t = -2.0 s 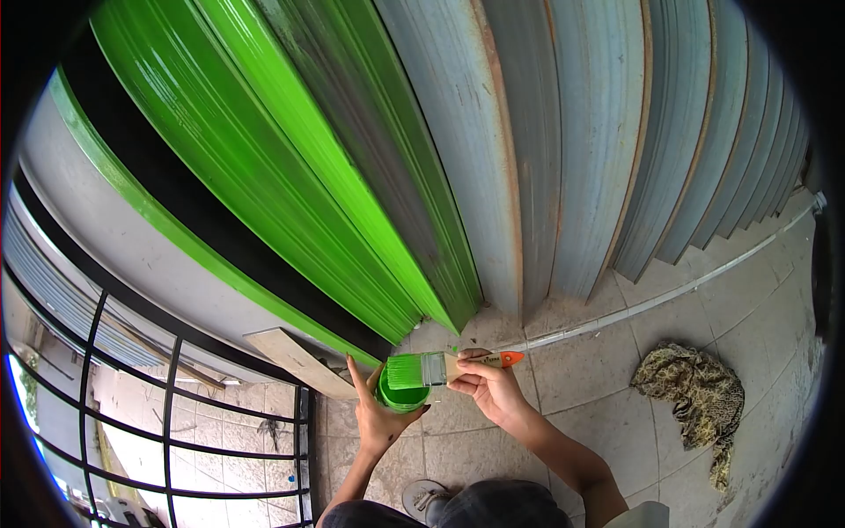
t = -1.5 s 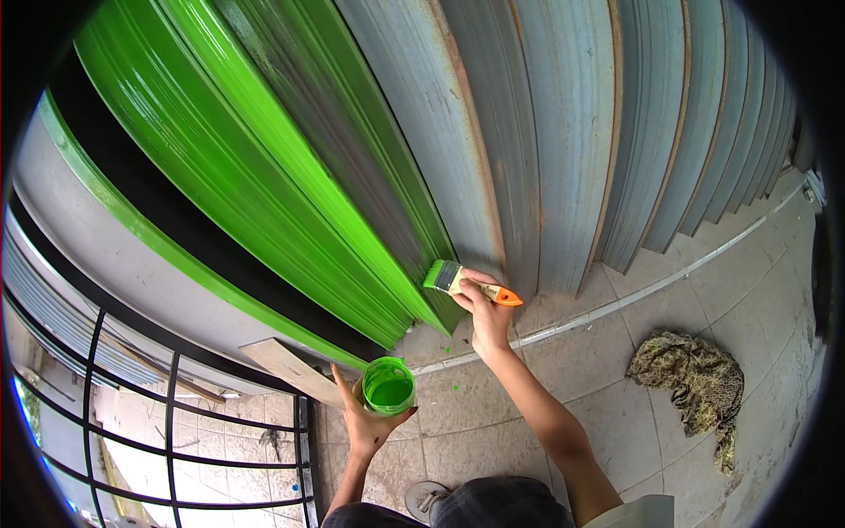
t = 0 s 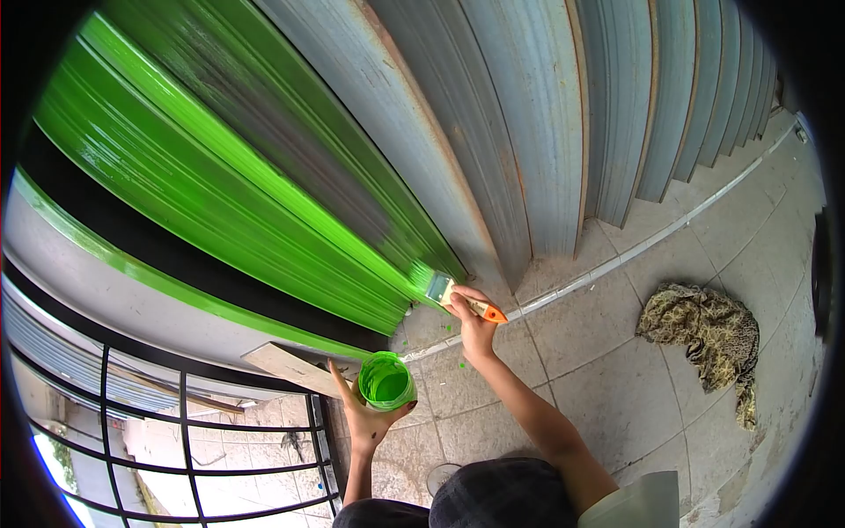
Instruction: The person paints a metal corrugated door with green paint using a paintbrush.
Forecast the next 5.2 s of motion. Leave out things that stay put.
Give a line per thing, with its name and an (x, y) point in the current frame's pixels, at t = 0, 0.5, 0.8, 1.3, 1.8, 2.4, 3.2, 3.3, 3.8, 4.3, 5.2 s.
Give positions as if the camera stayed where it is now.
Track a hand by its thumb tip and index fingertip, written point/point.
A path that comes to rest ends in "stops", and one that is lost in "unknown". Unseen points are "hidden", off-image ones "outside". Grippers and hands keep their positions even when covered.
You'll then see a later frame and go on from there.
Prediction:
paintbrush with orange-tipped handle: (458, 296) (458, 305) (456, 296) (469, 320) (461, 307) (447, 284) (463, 304) (460, 301) (436, 270) (419, 226) (452, 267)
right hand: (455, 295)/(457, 289) (449, 308)/(448, 301) (446, 297)/(443, 292) (463, 321)/(460, 316) (457, 313)/(452, 311) (440, 291)/(435, 288) (457, 309)/(452, 308) (458, 306)/(453, 305) (431, 277)/(424, 275) (412, 234)/(406, 233) (453, 270)/(458, 267)

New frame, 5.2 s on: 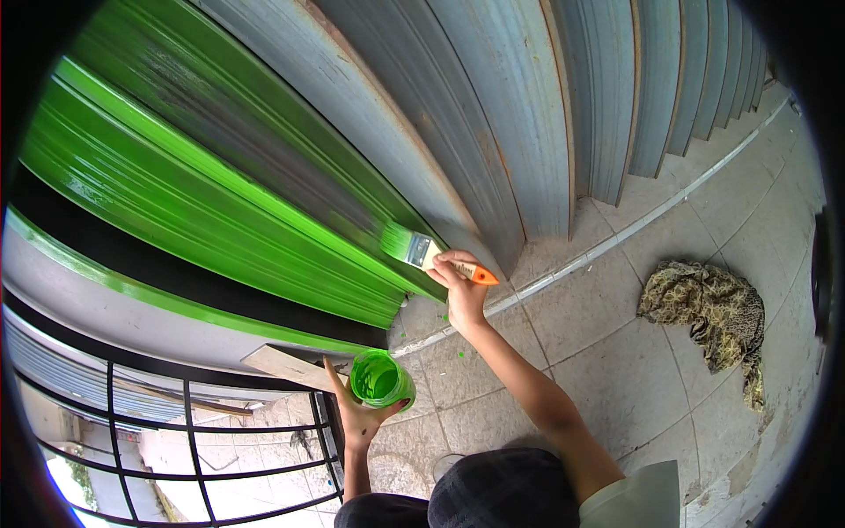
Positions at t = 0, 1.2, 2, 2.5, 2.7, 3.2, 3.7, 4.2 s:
paintbrush with orange-tipped handle: (437, 257) (420, 217) (395, 360) (392, 400) (397, 397) (391, 394) (394, 363) (407, 347)
right hand: (438, 260)/(443, 257) (409, 214)/(417, 210) (397, 370)/(392, 357) (396, 404)/(378, 406) (402, 403)/(384, 405) (394, 398)/(379, 401) (387, 368)/(385, 356) (414, 343)/(410, 332)

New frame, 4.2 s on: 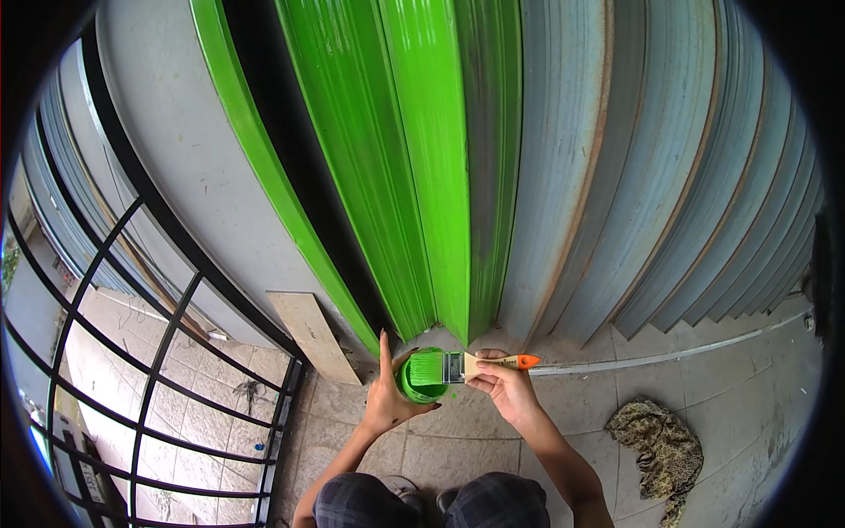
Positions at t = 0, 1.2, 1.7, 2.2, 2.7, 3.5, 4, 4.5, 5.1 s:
green paint jar: (422, 378) (423, 377) (422, 381) (424, 381) (423, 379) (415, 367) (414, 368) (413, 366) (406, 363)
paintbrush with orange-tipped handle: (471, 366) (522, 283) (533, 270) (507, 341) (521, 286) (521, 303) (539, 191) (544, 168) (534, 207)
left hand: (435, 404)/(379, 333) (436, 408)/(379, 338) (435, 410)/(382, 340) (438, 412)/(387, 340) (435, 409)/(383, 337) (429, 398)/(372, 326) (426, 398)/(375, 324) (425, 396)/(372, 321) (419, 392)/(368, 318)
right hand: (481, 365)/(479, 355) (524, 283)/(525, 277) (531, 266)/(531, 259) (505, 335)/(507, 331) (519, 284)/(524, 280) (520, 297)/(523, 291) (542, 189)/(545, 183) (540, 157)/(544, 150) (527, 199)/(532, 192)

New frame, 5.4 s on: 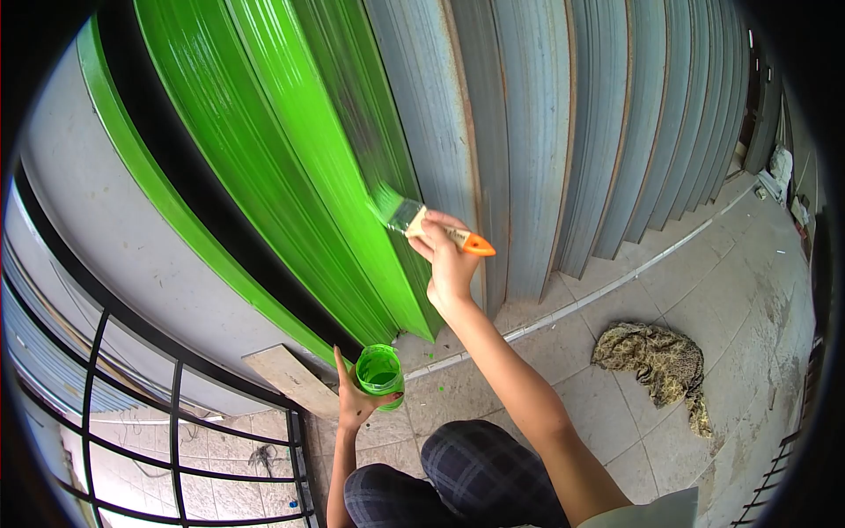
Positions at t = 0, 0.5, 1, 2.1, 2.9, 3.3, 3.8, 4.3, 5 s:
green paint jar: (379, 374) (368, 334) (388, 332) (390, 330) (392, 330) (390, 330) (395, 333) (399, 339) (400, 343)
paintbrush with orange-tipped handle: (429, 223) (429, 154) (444, 243) (440, 236) (456, 256) (424, 116) (446, 184) (464, 303) (462, 310)
left hand: (398, 394)/(334, 347) (394, 357)/(313, 306) (414, 356)/(335, 311) (423, 352)/(341, 303) (424, 356)/(342, 304) (423, 356)/(337, 306) (426, 360)/(346, 306) (427, 363)/(351, 308) (426, 367)/(352, 311)
right hand: (426, 219)/(430, 214) (425, 154)/(427, 145) (433, 236)/(433, 231) (440, 236)/(441, 234) (456, 252)/(460, 250) (428, 111)/(438, 110) (446, 180)/(452, 176) (459, 296)/(462, 293) (461, 310)/(465, 310)

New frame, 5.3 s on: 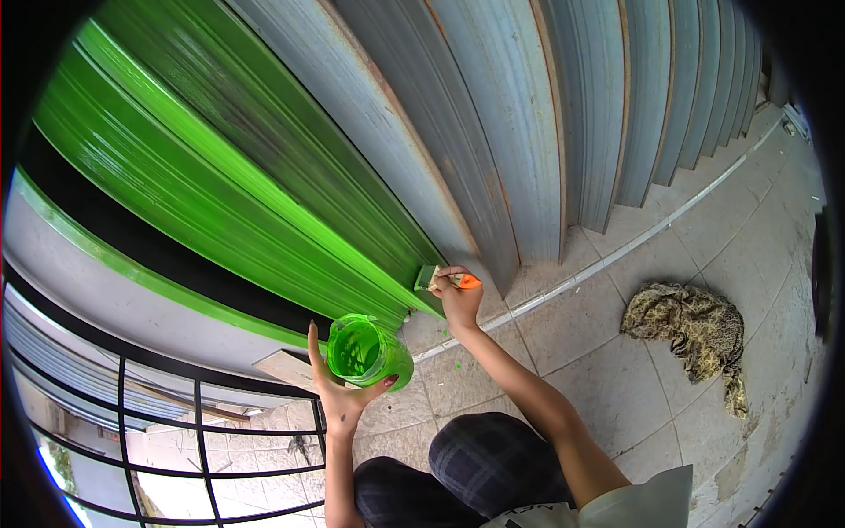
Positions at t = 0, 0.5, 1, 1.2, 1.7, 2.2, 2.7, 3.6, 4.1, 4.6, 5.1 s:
green paint jar: (366, 352) (361, 351) (352, 344) (351, 353) (346, 363) (349, 359) (345, 351) (341, 344) (349, 342) stops
paintbrush with orange-tipped handle: (446, 280) (460, 293) (442, 278) (364, 359) (368, 370) (361, 369) (363, 322) (372, 306) (361, 323) (374, 359) (381, 353)
left hand: (395, 377)/(312, 323) (393, 377)/(311, 322) (385, 371)/(300, 320) (381, 374)/(292, 322) (377, 384)/(291, 328) (378, 381)/(291, 324) (378, 371)/(285, 326) (381, 366)/(282, 328) (383, 366)/(287, 325) stops
right hand: (435, 276)/(440, 274) (460, 295)/(464, 292) (456, 294)/(455, 262) (376, 368)/(353, 356) (374, 376)/(351, 380) (365, 371)/(342, 374) (357, 330)/(356, 320) (375, 308)/(381, 298) (364, 335)/(362, 332) (381, 370)/(375, 368) (396, 365)/(387, 363)

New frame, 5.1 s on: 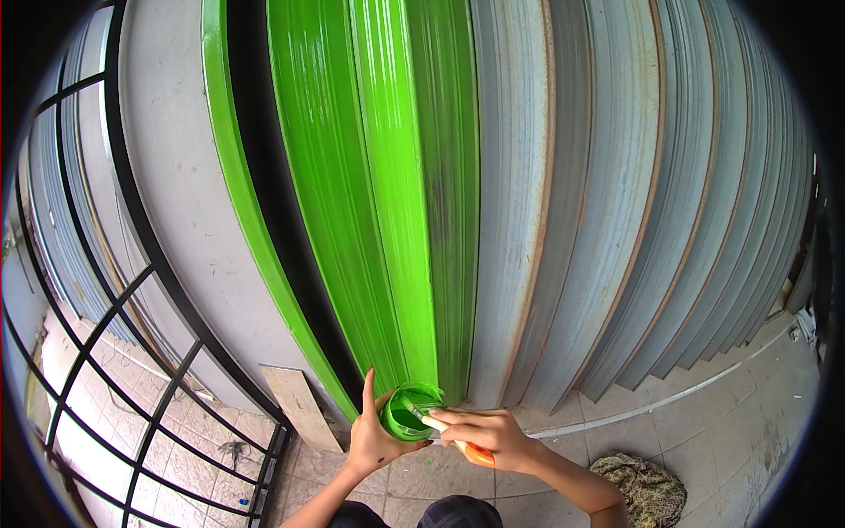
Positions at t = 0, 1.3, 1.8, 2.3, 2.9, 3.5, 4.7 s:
green paint jar: (412, 412) (391, 421) (383, 393) (370, 393) (364, 398) (369, 405) (363, 422)
paintbrush with orange-tipped handle: (446, 429) (490, 333) (502, 330) (515, 254) (514, 167) (494, 226) (475, 367)
left hand: (426, 440)/(365, 370) (408, 452)/(348, 374) (400, 427)/(345, 343) (387, 434)/(329, 339) (378, 438)/(325, 340) (386, 443)/(330, 348) (379, 458)/(322, 364)
right hand: (452, 442)/(449, 438) (491, 330)/(501, 330) (532, 322)/(521, 327) (538, 257)/(523, 253) (527, 153)/(508, 153) (494, 209)/(479, 220) (481, 357)/(470, 362)

